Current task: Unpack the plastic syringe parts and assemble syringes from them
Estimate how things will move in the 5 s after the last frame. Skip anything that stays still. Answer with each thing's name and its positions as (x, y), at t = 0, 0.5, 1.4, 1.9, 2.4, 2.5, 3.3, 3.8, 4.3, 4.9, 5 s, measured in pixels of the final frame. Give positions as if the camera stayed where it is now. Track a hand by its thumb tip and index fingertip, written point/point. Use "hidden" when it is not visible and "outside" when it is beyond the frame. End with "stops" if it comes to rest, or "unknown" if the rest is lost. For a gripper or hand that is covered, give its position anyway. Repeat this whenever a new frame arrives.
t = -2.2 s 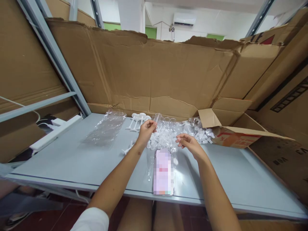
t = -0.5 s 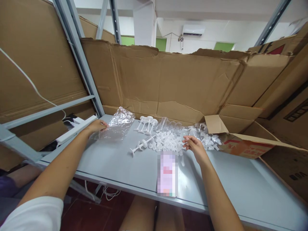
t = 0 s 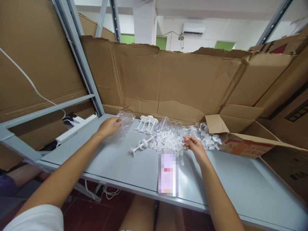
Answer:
clear syringe barrel: (148, 141) (148, 141) (176, 138) (198, 135) (187, 137) (187, 138) (182, 136) (183, 137) (183, 139) stops
white syringe plunger: (138, 148) (142, 144) (181, 137) (215, 131) (198, 132) (198, 132) (191, 127) (195, 128) (195, 128) (194, 130) (193, 130)
small white syringe cap: (155, 136) (155, 136) (173, 138) (185, 138) (181, 141) (180, 141) (174, 145) (172, 145) (174, 147) (170, 146) (170, 146)
left hand: (122, 125)/(121, 122) (147, 146)/(148, 137) (167, 140)/(183, 142) (181, 146)/(179, 140) (176, 145)/(175, 142) (176, 146)/(175, 142) (176, 146)/(173, 155) (179, 150)/(174, 148) (174, 147)/(172, 157) (176, 148)/(172, 151) (175, 149)/(171, 151)
right hand: (186, 138)/(184, 138) (186, 138)/(184, 138) (176, 149)/(175, 136) (190, 139)/(183, 133) (177, 141)/(175, 138) (179, 140)/(178, 136) (179, 143)/(181, 140) (179, 143)/(180, 138) (181, 147)/(178, 139) (176, 145)/(180, 139) (176, 145)/(179, 139)

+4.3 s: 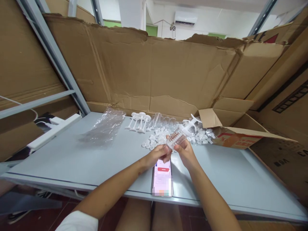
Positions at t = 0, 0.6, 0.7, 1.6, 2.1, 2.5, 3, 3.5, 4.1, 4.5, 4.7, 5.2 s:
clear syringe barrel: (178, 137) (175, 137) (175, 136) (175, 136) (176, 135) (176, 134) (186, 131) (185, 130) (167, 144) (165, 148) (164, 146) (167, 143)
white syringe plunger: (190, 125) (188, 127) (188, 127) (187, 127) (190, 125) (190, 127) (200, 124) (197, 124) (166, 132) (160, 132) (154, 128) (154, 125)
small white syringe cap: (167, 146) (164, 145) (164, 145) (164, 144) (165, 147) (162, 144) (150, 132) (153, 129) hidden hidden hidden hidden
left hand: (168, 146)/(166, 156) (170, 147)/(166, 149) (169, 147)/(165, 150) (168, 147)/(165, 148) (165, 139)/(169, 151) (163, 138)/(167, 150) (154, 133)/(151, 131) (153, 129)/(154, 127) (160, 134)/(167, 129) (157, 132)/(165, 130) (151, 128)/(158, 124) (156, 131)/(154, 118)
right hand: (176, 146)/(172, 137) (170, 143)/(174, 137) (170, 143)/(173, 137) (172, 140)/(172, 134) (175, 142)/(172, 135) (173, 141)/(173, 134) (181, 135)/(183, 131) (180, 135)/(181, 132) (170, 148)/(164, 144) (170, 150)/(162, 150) (168, 151)/(163, 149) (171, 146)/(166, 141)

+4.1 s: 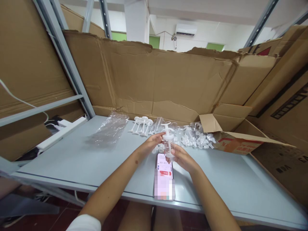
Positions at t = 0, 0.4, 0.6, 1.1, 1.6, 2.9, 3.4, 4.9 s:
clear syringe barrel: (169, 148) (167, 151) (166, 149) (168, 146) (172, 146) (174, 144) (175, 143) (176, 134)
white syringe plunger: (168, 135) (162, 136) (157, 131) (156, 129) (144, 121) (145, 124) stops
left hand: (162, 137)/(169, 133) (159, 135)/(167, 134) (154, 131)/(160, 128) (159, 135)/(156, 122) (135, 114)/(140, 114) (147, 131)/(149, 132) (162, 137)/(162, 129) (176, 127)/(177, 124)
right hand: (172, 151)/(166, 147) (171, 153)/(164, 153) (170, 154)/(164, 152) (172, 149)/(167, 145) (173, 147)/(170, 142) (173, 145)/(172, 140) (172, 145)/(174, 140) (177, 141)/(182, 130)

